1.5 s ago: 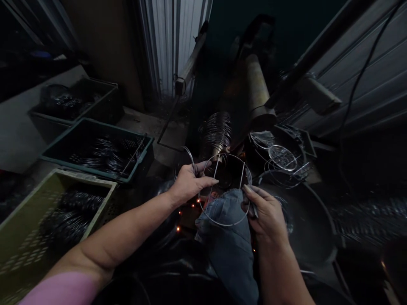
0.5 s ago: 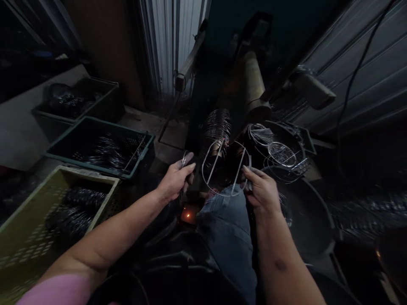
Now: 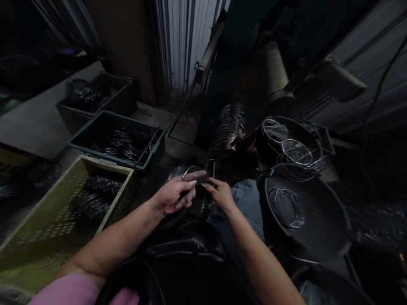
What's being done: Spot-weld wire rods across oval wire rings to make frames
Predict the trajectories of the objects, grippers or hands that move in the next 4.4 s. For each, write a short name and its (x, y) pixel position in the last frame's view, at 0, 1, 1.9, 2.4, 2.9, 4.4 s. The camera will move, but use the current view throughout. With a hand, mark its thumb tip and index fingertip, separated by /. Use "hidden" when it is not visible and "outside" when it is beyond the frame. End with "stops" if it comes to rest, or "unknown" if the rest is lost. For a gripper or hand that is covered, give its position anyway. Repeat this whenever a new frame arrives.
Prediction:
oval wire ring: hidden (218, 180) (241, 175) (251, 167) (252, 166) (235, 197)
small bunch of straight wire rods: (213, 172) hidden (217, 172) (226, 164) (227, 161) hidden
left hand: (195, 183)/(204, 174) (209, 189)/(211, 176) (220, 181)/(223, 166) (230, 172)/(232, 159) (230, 171)/(234, 159) (220, 209)/(225, 195)
right hand: (206, 186)/(205, 183) (244, 209)/(237, 199) (222, 202)/(217, 185) (235, 193)/(226, 177) (230, 188)/(224, 177) (229, 232)/(226, 213)

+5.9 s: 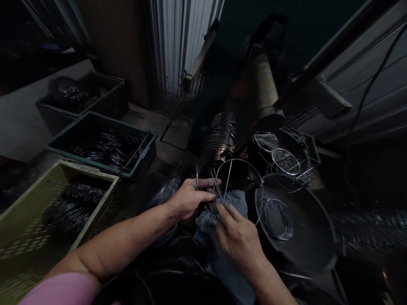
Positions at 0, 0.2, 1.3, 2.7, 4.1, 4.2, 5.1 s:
oval wire ring: (239, 191) (239, 193) (240, 185) (211, 187) (214, 180) (215, 178) (214, 199)
oval wire ring: (197, 179) (196, 179) (198, 172) (167, 174) (171, 176) (171, 184) (175, 179)
left hand: (217, 198)/(221, 182) (216, 199)/(221, 184) (218, 190)/(223, 176) (186, 190)/(191, 176) (187, 175)/(195, 170) (181, 172)/(192, 173) (195, 193)/(198, 182)
right hand: (219, 218)/(215, 202) (219, 219)/(214, 204) (222, 209)/(214, 194) (212, 222)/(212, 202) (226, 209)/(223, 193) (219, 199)/(212, 185) (228, 187)/(229, 197)

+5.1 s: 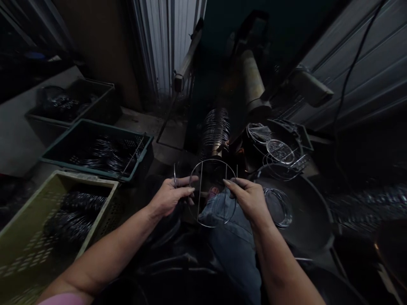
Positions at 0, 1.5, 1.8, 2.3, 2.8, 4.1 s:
oval wire ring: (214, 193) (236, 177) (223, 166) hidden hidden hidden
oval wire ring: (175, 177) (200, 156) (189, 167) (211, 199) (234, 234) (235, 178)
left hand: (195, 189)/(197, 179) (219, 165)/(222, 159) (201, 174)/(201, 162) (209, 214)/(212, 196) (216, 238)/(218, 212) (215, 185)/(216, 176)
right hand: (226, 180)/(228, 189) (253, 167)/(254, 168) (243, 158)/(243, 159) (231, 216)/(228, 212) (249, 239)/(265, 217) (218, 204)/(212, 183)

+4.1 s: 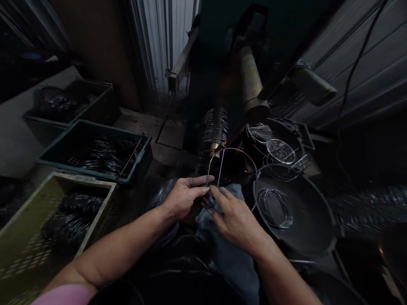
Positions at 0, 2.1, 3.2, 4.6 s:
oval wire ring: (233, 181) hidden (202, 188) (210, 174)
bunch of straight wire rods: hidden hidden (200, 188) (207, 173)

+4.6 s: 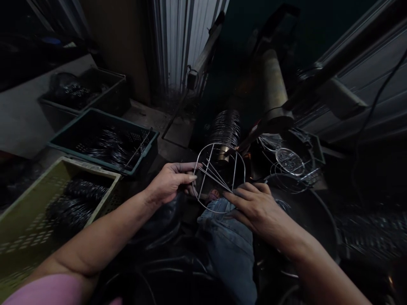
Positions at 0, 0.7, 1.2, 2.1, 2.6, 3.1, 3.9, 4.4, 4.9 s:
oval wire ring: (219, 178) (223, 165) (214, 204) (229, 182) (236, 190) (241, 186) hidden hidden hidden
bunch of straight wire rods: (216, 176) (175, 166) (237, 177) (247, 160) (259, 173) (265, 169) (259, 163) (252, 143) (260, 161)
left hand: (198, 178)/(202, 166) (167, 180)/(190, 183) (195, 195)/(199, 187) (207, 172)/(209, 166) (218, 172)/(223, 167) (223, 170)/(227, 164) (201, 159)/(200, 147) (210, 141)/(209, 131) (208, 171)/(205, 164)
right hand: (229, 209)/(221, 195) (192, 177)/(193, 180) (231, 192)/(232, 195) (239, 164)/(242, 167) (259, 183)/(258, 183) (263, 180)/(264, 180) (234, 172)/(243, 166) (235, 153)/(241, 147) (251, 171)/(247, 166)

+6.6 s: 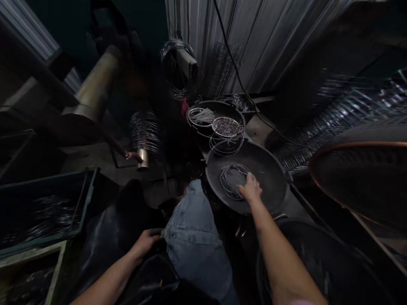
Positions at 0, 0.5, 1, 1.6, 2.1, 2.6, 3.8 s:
bundle of oval wire rings: (235, 181) (236, 186) (248, 191) (144, 254) (95, 259) (104, 245) (100, 254)
left hand: (165, 238)/(170, 231) (170, 231)/(174, 229) (165, 240)/(171, 234) (87, 296)/(117, 231) (94, 304)/(113, 273) (115, 275)/(134, 247) (102, 266)/(112, 245)
right hand: (240, 184)/(249, 172) (235, 170)/(231, 166) (262, 185)/(257, 180) (151, 246)/(149, 234) (138, 235)/(141, 232) outside/(107, 292) (220, 223)/(222, 212)

